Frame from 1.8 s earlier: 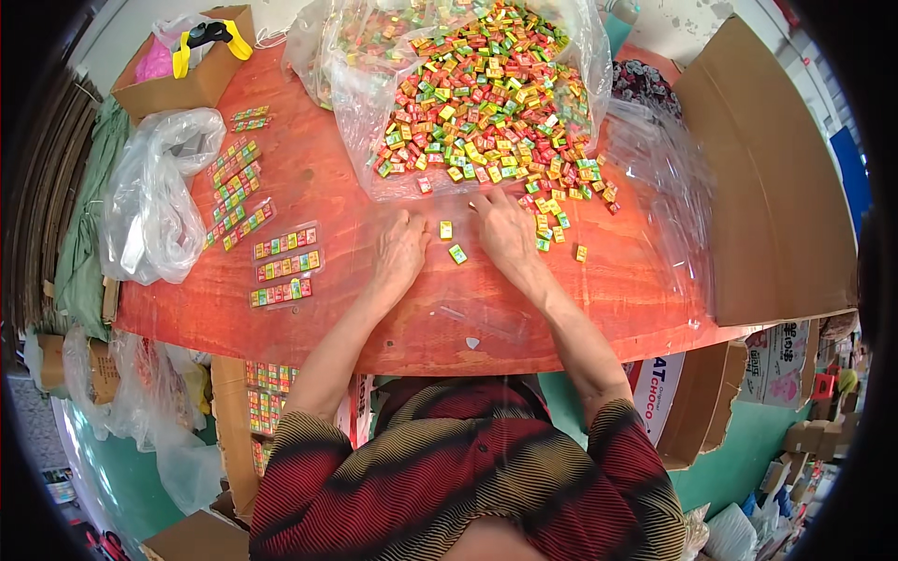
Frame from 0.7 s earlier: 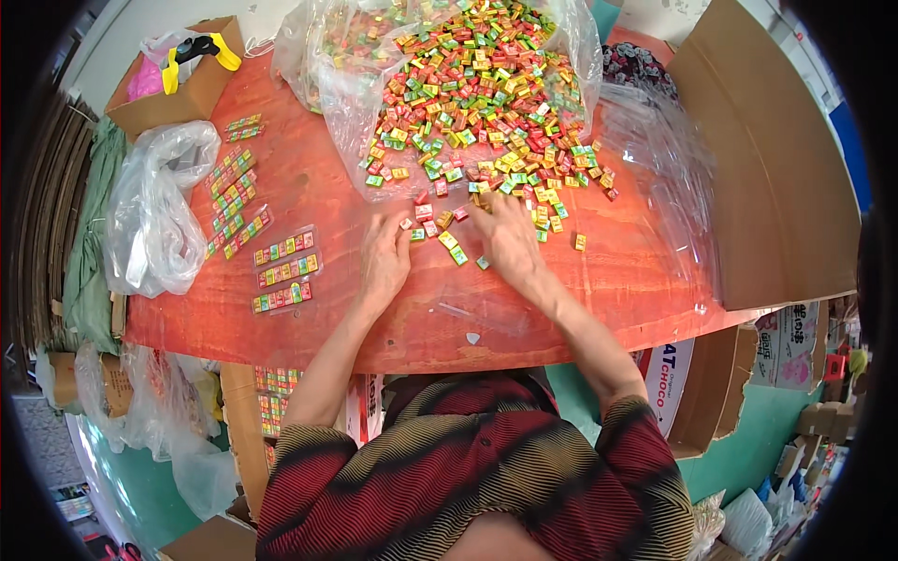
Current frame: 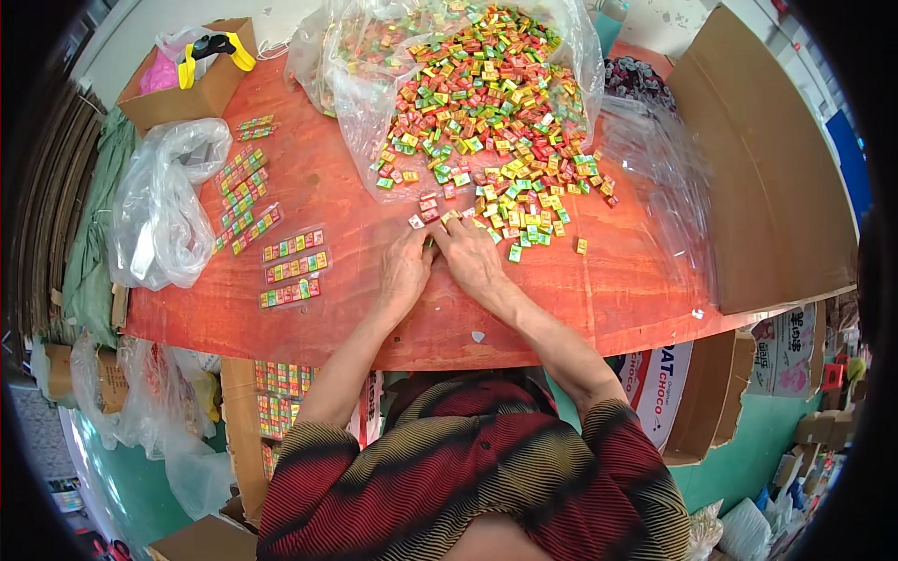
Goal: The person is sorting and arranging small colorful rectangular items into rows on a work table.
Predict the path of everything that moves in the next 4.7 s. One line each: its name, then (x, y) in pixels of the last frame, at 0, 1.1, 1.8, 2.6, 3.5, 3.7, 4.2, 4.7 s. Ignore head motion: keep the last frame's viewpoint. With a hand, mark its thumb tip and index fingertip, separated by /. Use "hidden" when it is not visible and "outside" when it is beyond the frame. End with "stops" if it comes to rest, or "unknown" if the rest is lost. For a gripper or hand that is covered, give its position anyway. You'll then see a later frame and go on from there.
row of mostly yellow and green candies: hidden (457, 247) (463, 253) (481, 262) (473, 259) (478, 258) (481, 268) (487, 262)
left hand: (433, 250)/(431, 233) (461, 251)/(458, 229) (469, 267)/(467, 241) (490, 277)/(486, 256) (472, 272)/(468, 251) (477, 271)/(477, 250) (476, 280)/(476, 258) (471, 281)/(472, 246)
right hand: (449, 247)/(445, 236) (488, 266)/(478, 247) (491, 268)/(486, 247) (510, 260)/(509, 237) (505, 266)/(492, 246) (510, 277)/(497, 259) (506, 281)/(493, 255) (585, 250)/(584, 235)

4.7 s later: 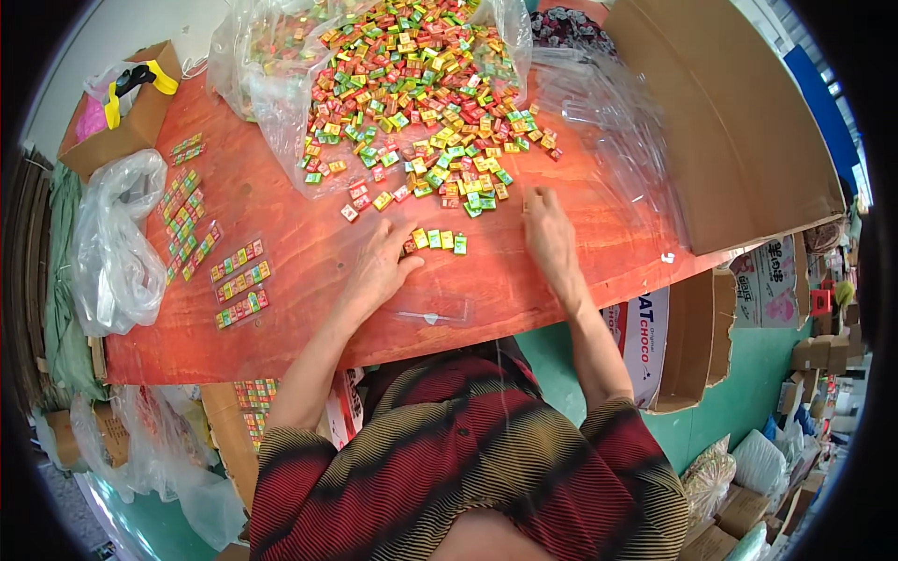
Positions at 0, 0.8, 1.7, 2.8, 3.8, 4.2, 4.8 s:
clear plastic tray: (431, 310) (431, 310) (431, 310) (420, 298) (321, 323) (293, 342) (222, 343)
row of mostly yellow and green candies: (434, 240) (434, 241) (427, 234) (425, 294) (322, 321) (297, 339) (225, 340)
clear plastic tray: hidden hidden hidden hidden (537, 222) (522, 230) (485, 246)
left hand: (421, 263)/(415, 226) (429, 257)/(431, 230) (413, 244)/(421, 226) (440, 340)/(429, 287) (344, 334)/(333, 304) (332, 343)/(309, 321) (277, 314)/(251, 303)
right hand: (535, 210)/(531, 195) (455, 257)/(449, 226) (454, 245)/(450, 229) (446, 354)/(453, 294) (540, 250)/(531, 238) (530, 247)/(522, 232) (496, 257)/(496, 249)

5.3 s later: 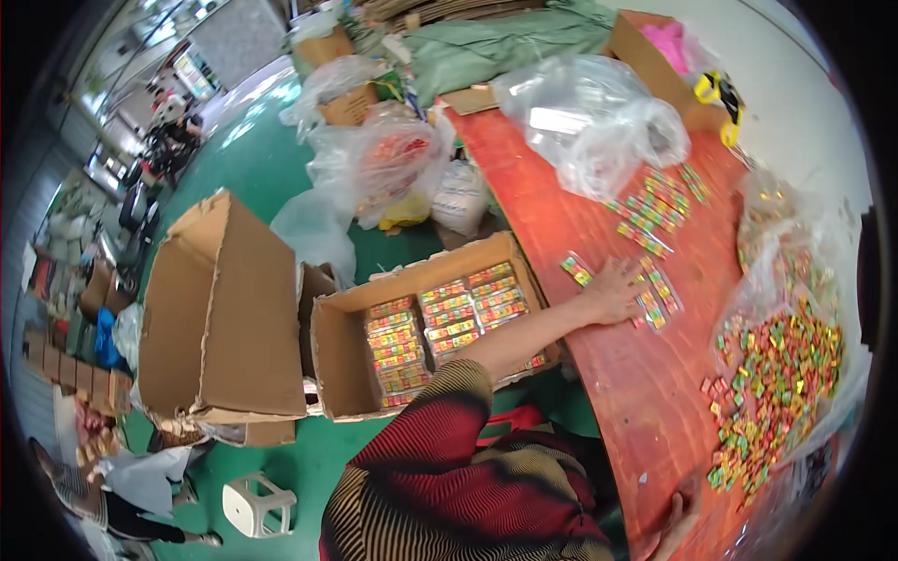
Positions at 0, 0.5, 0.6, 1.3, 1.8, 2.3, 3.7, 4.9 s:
clear tray of candies: (659, 283) (659, 283) (659, 283) (659, 283) (659, 283) (625, 251) (623, 231) (623, 231)
clear tray of candies: (650, 306) (650, 306) (650, 306) (650, 306) (650, 306) (609, 256) (621, 259) (621, 259)
clear tray of candies: (630, 309) (630, 309) (630, 309) (630, 309) (630, 309) (587, 255) (598, 254) (598, 254)
clear plastic tray: (586, 278) (560, 248) (551, 244) (556, 247) (561, 249) (572, 249) stops
row of mostly yellow and green candies: (586, 278) (561, 247) (552, 243) (558, 246) (562, 249) (572, 249) stops
clear plastic tray: (683, 485) (688, 487) (689, 487) (688, 497) (688, 496) (688, 497) (675, 480) (661, 436)
clear plastic tray: hidden hidden hidden hidden hidden (725, 512) (725, 512) (672, 493)
left hand: (640, 315)/(647, 286) (611, 295)/(625, 273) (598, 291)/(611, 264) unknown
right hand: (681, 496)/(689, 487) (684, 497)/(688, 493) (684, 497)/(689, 493) (675, 508)/(680, 508) (675, 506)/(679, 507) (674, 505)/(678, 507) (658, 493)/(667, 487) (663, 511)/(664, 512)

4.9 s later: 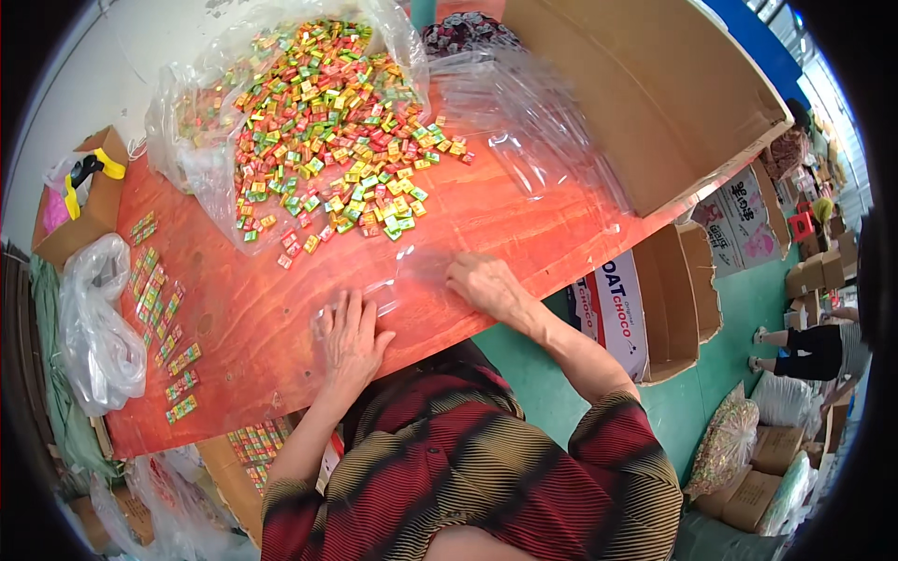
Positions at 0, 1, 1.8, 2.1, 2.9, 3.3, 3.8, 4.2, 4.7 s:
clear plastic tray: (355, 303) (347, 312) (347, 318) (352, 314) (334, 327) (338, 324) (336, 327) (328, 335) (325, 334)
clear plastic tray: (438, 264) (425, 294) stops
clear plastic tray: (519, 165) (507, 180) (496, 222) (497, 233) (481, 263) (488, 256) (496, 251) stops
clear plastic tray: hidden hidden hidden hidden hidden hidden hidden (557, 173) (543, 188)
left hand: (390, 337)/(372, 304) (425, 327)/(419, 294) (429, 325)/(420, 296) (431, 324)/(423, 295) (413, 327)/(404, 304) (415, 327)/(403, 296) (366, 344)/(350, 310) (352, 347)/(334, 317) (344, 346)/(330, 319)
right hand: (456, 277)/(458, 274) (498, 198)/(507, 189) (505, 233)/(502, 217) (505, 245)/(504, 240) (485, 283)/(481, 271) (489, 272)/(485, 262) (454, 302)/(435, 275) (548, 193)/(561, 175) (542, 202)/(547, 179)

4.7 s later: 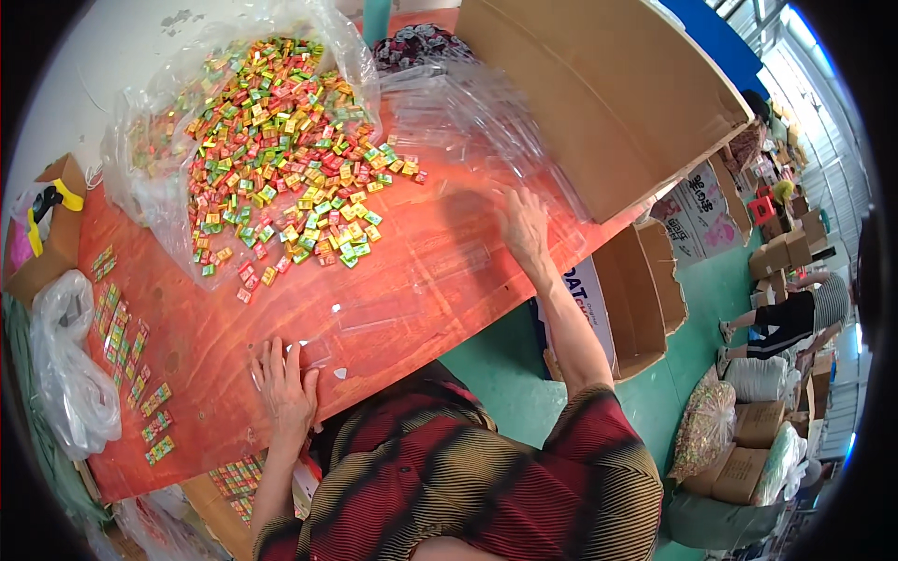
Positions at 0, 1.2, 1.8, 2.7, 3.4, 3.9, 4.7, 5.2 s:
clear plastic tray: (502, 201) (479, 209) (482, 211) (431, 229) (443, 224) stops
row of mostly red and yellow candies: hidden hidden hidden hidden (273, 273) (299, 303) stops
left hand: (312, 372)/(295, 346) (318, 371)/(296, 344) (314, 370)/(295, 345) (333, 371)/(305, 334) (278, 289)/(267, 271) (292, 318)/(282, 297) (316, 321)/(299, 284) (303, 324)/(292, 295)
right hand: (502, 214)/(506, 191) (491, 206)/(488, 198) (501, 210)/(499, 205) (431, 273)/(425, 237) (288, 277)/(281, 259) (325, 301)/(313, 293) (328, 279)/(314, 259) (326, 298)/(322, 288)

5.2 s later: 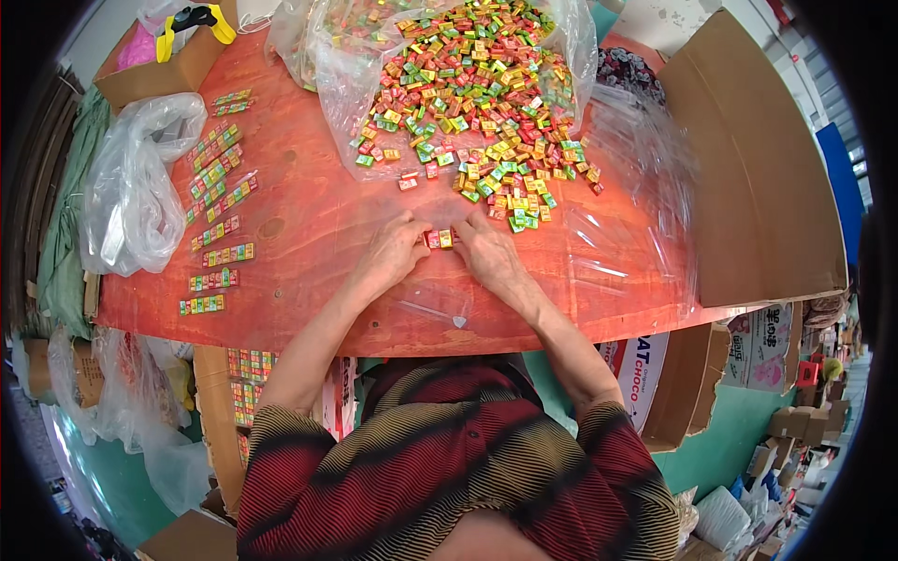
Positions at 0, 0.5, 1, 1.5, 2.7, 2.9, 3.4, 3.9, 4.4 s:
left hand: (425, 257)/(428, 226) (459, 252)/(457, 229) (448, 249)/(449, 229) (452, 251)/(452, 231) (429, 254)/(429, 226) (430, 253)/(428, 229) (417, 252)/(415, 231) stops
right hand: (461, 246)/(463, 234) (478, 226)/(479, 214) (475, 251)/(473, 236) (494, 232)/(499, 220) (543, 225)/(548, 216) (519, 219)/(533, 216) (436, 240)/(446, 224) (577, 458)/(574, 455) (580, 478)/(577, 476)

